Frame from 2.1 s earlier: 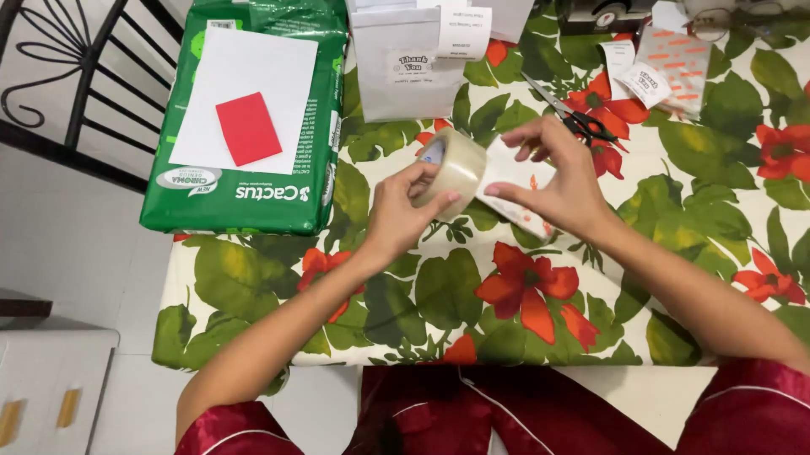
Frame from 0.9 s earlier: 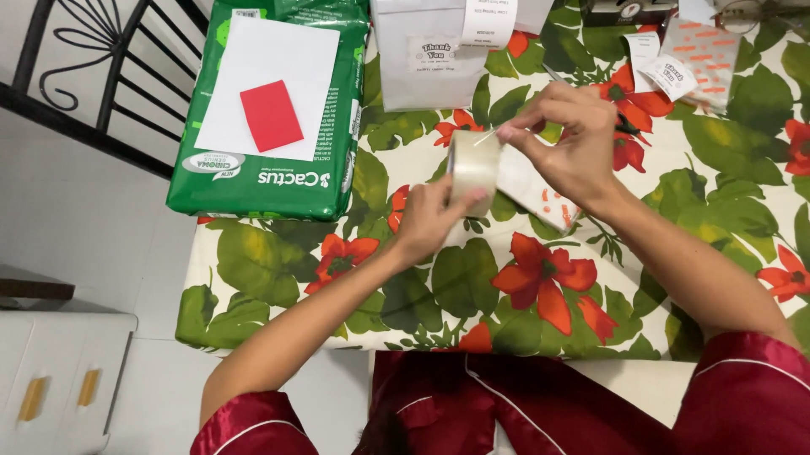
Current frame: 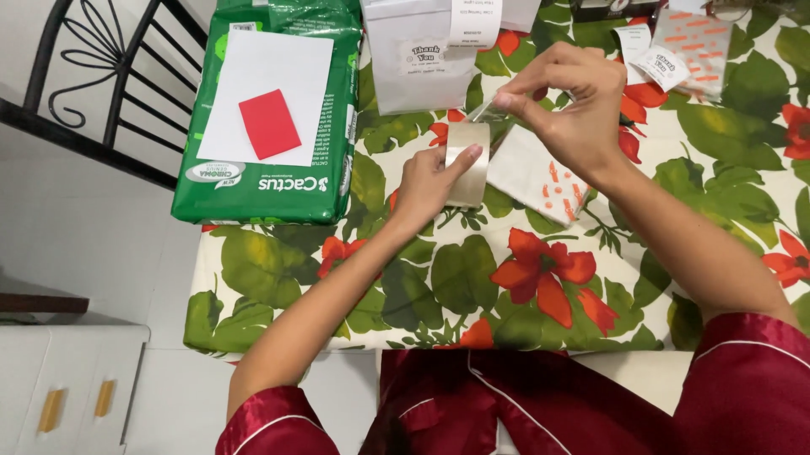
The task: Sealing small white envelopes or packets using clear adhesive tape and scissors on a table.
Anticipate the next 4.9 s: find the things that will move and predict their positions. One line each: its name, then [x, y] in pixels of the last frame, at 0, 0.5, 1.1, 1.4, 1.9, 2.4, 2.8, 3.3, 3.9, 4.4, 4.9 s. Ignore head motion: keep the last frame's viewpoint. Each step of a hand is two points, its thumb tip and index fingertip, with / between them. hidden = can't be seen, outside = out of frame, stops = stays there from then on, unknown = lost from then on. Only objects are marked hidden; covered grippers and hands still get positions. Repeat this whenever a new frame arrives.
black-handled scissors: [626, 123] [626, 123] [626, 123] [626, 123] [626, 123] [626, 123] [626, 123] [626, 123] [580, 109] [583, 107] [552, 109]
left hand: [478, 148]/[431, 175] [484, 158]/[478, 172] [487, 171]/[486, 182] [488, 171]/[479, 183] [486, 159]/[461, 182] [481, 161]/[437, 132] [492, 54]/[488, 57] [490, 39]/[492, 46] [486, 27]/[485, 36] [485, 33]/[488, 43] [492, 44]/[491, 51]
right hand: [489, 89]/[503, 97] [496, 69]/[511, 76] [517, 38]/[524, 50] [511, 35]/[521, 43] [500, 42]/[508, 50] [493, 49]/[507, 59] [491, 57]/[506, 57] [556, 76]/[582, 27] [628, 122]/[620, 125] [618, 135]/[622, 125] [594, 144]/[563, 86]

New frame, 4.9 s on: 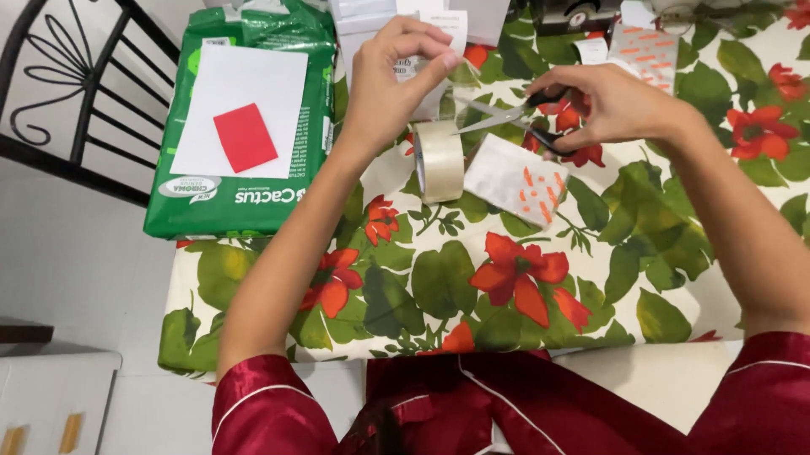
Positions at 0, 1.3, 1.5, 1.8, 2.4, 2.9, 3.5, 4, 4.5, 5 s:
roll of clear tape: [438, 161] [438, 161] [439, 165] [465, 149] [525, 85] [525, 78] [518, 73] stops
black-handled scissors: [516, 116] [489, 129] [476, 132] [468, 142] [492, 104] [489, 107] [492, 176] [450, 139] [448, 124] [438, 113]
left hand: [456, 56]/[456, 63] [394, 59]/[393, 22] [381, 63]/[381, 33] [359, 71]/[354, 33] [373, 71]/[369, 25] [395, 75]/[402, 30] [431, 106]/[410, 29] [435, 110]/[402, 22] [436, 112]/[401, 15] [437, 111]/[397, 15]
right hand: [559, 149]/[528, 96] [495, 162]/[508, 118] [458, 180]/[482, 142] [486, 183]/[502, 122] [544, 114]/[530, 83] [536, 137]/[524, 81] [505, 226]/[493, 156] [487, 213]/[478, 155] [490, 206]/[481, 149] [488, 197]/[487, 154]

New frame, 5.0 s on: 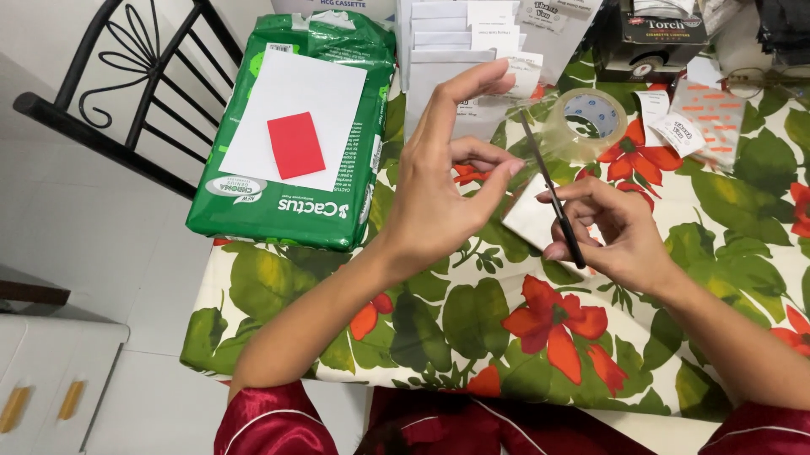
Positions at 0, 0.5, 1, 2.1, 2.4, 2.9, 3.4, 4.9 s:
black-handled scissors: [551, 190] [550, 188] [560, 212] [539, 223] [561, 255] [566, 246] [551, 233] [535, 183]
left hand: [517, 164]/[500, 71] [523, 168]/[502, 71] [523, 175]/[508, 79] [420, 110]/[428, 104] [456, 122]/[468, 111] [485, 147]/[510, 115] [494, 149]/[515, 106] [508, 155]/[510, 80]
right hand: [544, 249]/[550, 206] [545, 247]/[553, 208] [556, 273]/[544, 203] [529, 265]/[530, 184] [567, 326]/[534, 242] [601, 325]/[531, 256] [565, 316]/[520, 236] [522, 239]/[532, 198]

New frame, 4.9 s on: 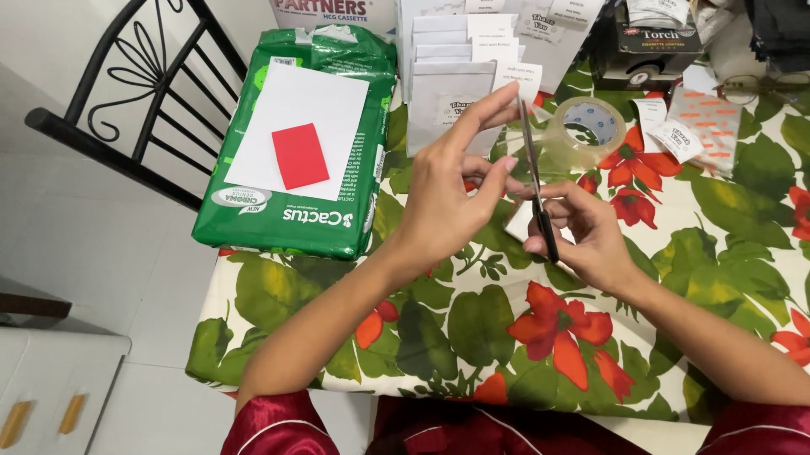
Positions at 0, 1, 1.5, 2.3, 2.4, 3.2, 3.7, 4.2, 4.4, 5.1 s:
black-handled scissors: [537, 190] [536, 188] [537, 189] [540, 190] [538, 190] [538, 189] [552, 181] [551, 213] [542, 226] [571, 256]
strip of clear tape: hidden hidden hidden hidden hidden hidden [522, 156] [531, 164] [522, 178] [543, 189]
left hand: [510, 163]/[511, 90] [507, 164]/[506, 90] [509, 168]/[508, 91] [514, 171]/[512, 96] [516, 170]/[513, 96] [513, 171]/[512, 95] [512, 173]/[510, 93] [536, 175]/[438, 42] [511, 166]/[452, 57] [544, 200]/[507, 104]
right hand: [524, 245]/[533, 204] [526, 242]/[534, 204] [529, 247]/[538, 204] [534, 252]/[524, 208] [533, 253]/[526, 209] [526, 249]/[535, 211] [532, 236]/[544, 201] [574, 236]/[559, 205] [562, 239]/[557, 214] [595, 283]/[603, 242]

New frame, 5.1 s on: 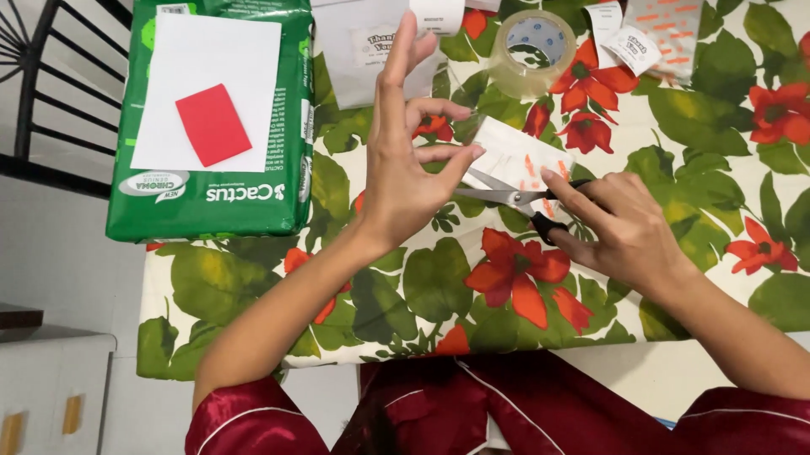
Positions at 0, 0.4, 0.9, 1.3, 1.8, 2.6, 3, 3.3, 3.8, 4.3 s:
black-handled scissors: [521, 198] [542, 194] [620, 133] [620, 120] stops
strip of clear tape: [468, 131] [508, 140] [518, 139] [574, 138] [578, 160] [626, 156] [579, 165] [554, 181] stops
left hand: [477, 143]/[404, 28] [508, 148]/[464, 51] [516, 152]/[476, 46] [554, 140]/[528, 40] [567, 150]/[551, 60] [545, 188]/[506, 91] [523, 175]/[489, 77] [532, 145]/[509, 67] [517, 87]/[543, 17] [516, 77]/[543, 15]
right hand: [550, 223]/[552, 179] [568, 224]/[565, 168] [617, 174]/[621, 166] [584, 198]/[590, 143] [582, 171]/[592, 158] [636, 142]/[656, 138] [579, 161]/[586, 156] [553, 174]/[556, 166] stops

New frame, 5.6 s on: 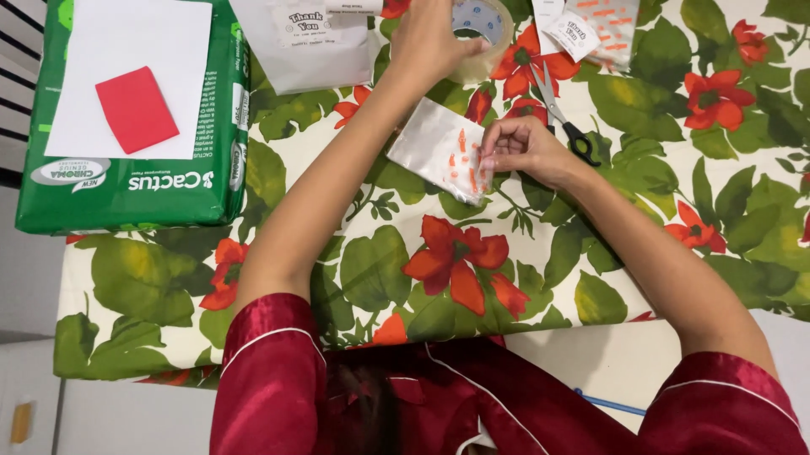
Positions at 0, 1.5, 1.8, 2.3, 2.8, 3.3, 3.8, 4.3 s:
white packet with orange print: [442, 149] [442, 149] [442, 149] [426, 145] [431, 143] [416, 129] [417, 132] [400, 126]
strip of clear tape: [485, 174] [485, 176] [501, 156] [481, 137] [486, 127] [477, 110] [494, 42] [489, 47]
left hand: [489, 46]/outside [445, 79]/[451, 47] [451, 216]/[469, 173] [460, 200]/[455, 168] [447, 170]/[451, 161] [410, 148]/[411, 146] [450, 164]/[407, 139] [435, 168]/[456, 165]
right hand: [481, 166]/[485, 159] [483, 168]/[485, 158] [498, 153]/[497, 146] [479, 132]/[483, 124] [488, 122]/[492, 116] [478, 107]/[487, 107] [494, 97]/[509, 33] [478, 161]/[504, 43]

